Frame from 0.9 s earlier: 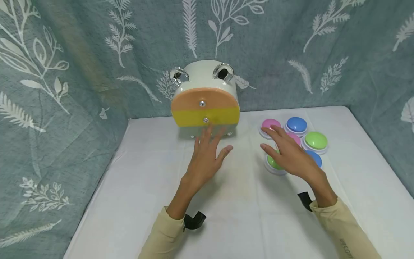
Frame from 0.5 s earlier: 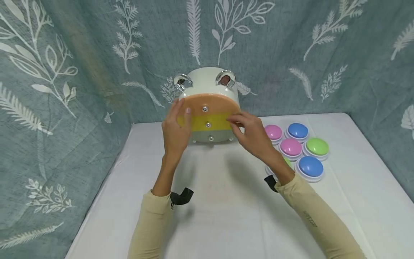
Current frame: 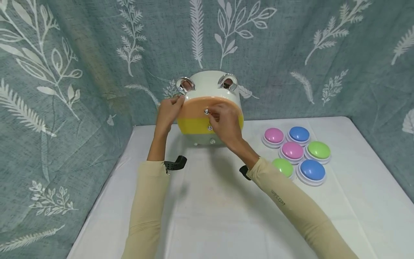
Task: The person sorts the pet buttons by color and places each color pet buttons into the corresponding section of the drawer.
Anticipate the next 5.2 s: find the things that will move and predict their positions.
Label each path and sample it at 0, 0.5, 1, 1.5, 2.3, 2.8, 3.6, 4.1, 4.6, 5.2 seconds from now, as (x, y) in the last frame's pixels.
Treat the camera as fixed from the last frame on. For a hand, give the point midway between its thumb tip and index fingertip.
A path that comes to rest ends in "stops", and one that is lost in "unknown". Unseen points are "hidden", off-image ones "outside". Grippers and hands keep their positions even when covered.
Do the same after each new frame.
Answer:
orange drawer: (207, 108) (208, 109) (207, 114) (207, 120) stops
pink pet button: (274, 137) (274, 137) (274, 137) (274, 137) (270, 136) (270, 136) (271, 121) (240, 94) (195, 104) (186, 113)
right hand: (200, 112) (195, 113) (196, 123) (197, 131) (258, 135) (258, 136) (259, 122) (227, 95) (186, 105) (174, 101)

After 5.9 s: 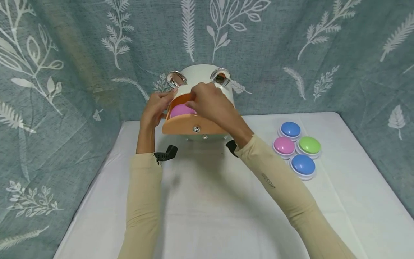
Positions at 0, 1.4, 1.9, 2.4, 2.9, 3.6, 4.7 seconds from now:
pink pet button: (284, 147) (283, 146) (283, 146) (282, 135) (262, 118) (222, 104) (218, 107)
right hand: (182, 106) (269, 145) (268, 145) (269, 134) (248, 117) (209, 105) (217, 101)

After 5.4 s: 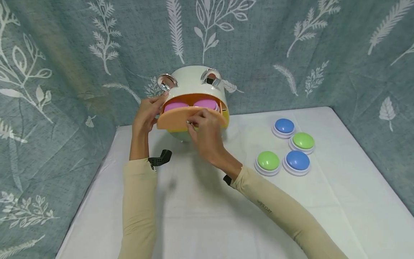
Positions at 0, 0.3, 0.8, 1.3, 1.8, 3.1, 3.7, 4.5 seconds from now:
orange drawer: (193, 116) (193, 105) stops
yellow drawer: (182, 130) (182, 130) (182, 130) (192, 125) (193, 126) (193, 134) stops
right hand: (179, 123) (182, 108) (186, 110) (186, 124) (184, 128) (183, 147) (203, 135) (267, 125)

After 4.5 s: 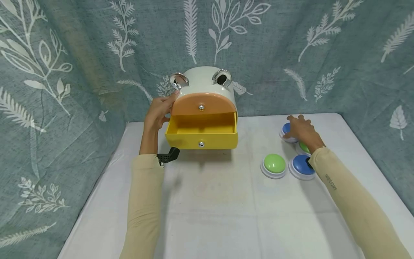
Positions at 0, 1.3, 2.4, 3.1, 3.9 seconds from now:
blue pet button: (290, 130) (276, 117) (184, 123) (183, 130) (187, 131)
right hand: (275, 128) (263, 117) (173, 124) (178, 132) (212, 115)

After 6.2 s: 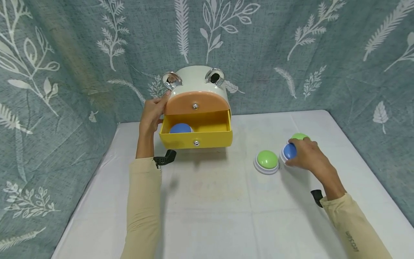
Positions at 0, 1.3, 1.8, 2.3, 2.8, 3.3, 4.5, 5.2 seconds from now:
yellow drawer: (197, 132) (197, 132) (197, 132) (197, 132) (196, 133) (198, 128) (197, 121) (198, 120)
blue pet button: (290, 153) (210, 119) (210, 126) (209, 128) (215, 124) (215, 124) hidden hidden
right hand: (277, 152) (199, 119) (202, 128) (202, 128) (187, 137) (190, 136) (191, 125) (191, 137)

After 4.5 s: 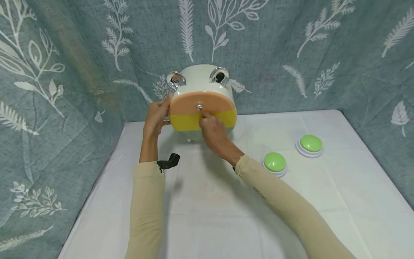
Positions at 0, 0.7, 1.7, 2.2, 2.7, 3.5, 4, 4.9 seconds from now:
gray-green drawer: (197, 135) (204, 135) (204, 139) (204, 145) stops
green pet button: (274, 163) (274, 163) (274, 163) (274, 163) (274, 163) (274, 163) (262, 166) (201, 143)
left hand: (167, 98) (166, 101) (169, 106) stops
right hand: (196, 125) (196, 138) (197, 145) (196, 159) (195, 162) (250, 162) (253, 159) (200, 141)

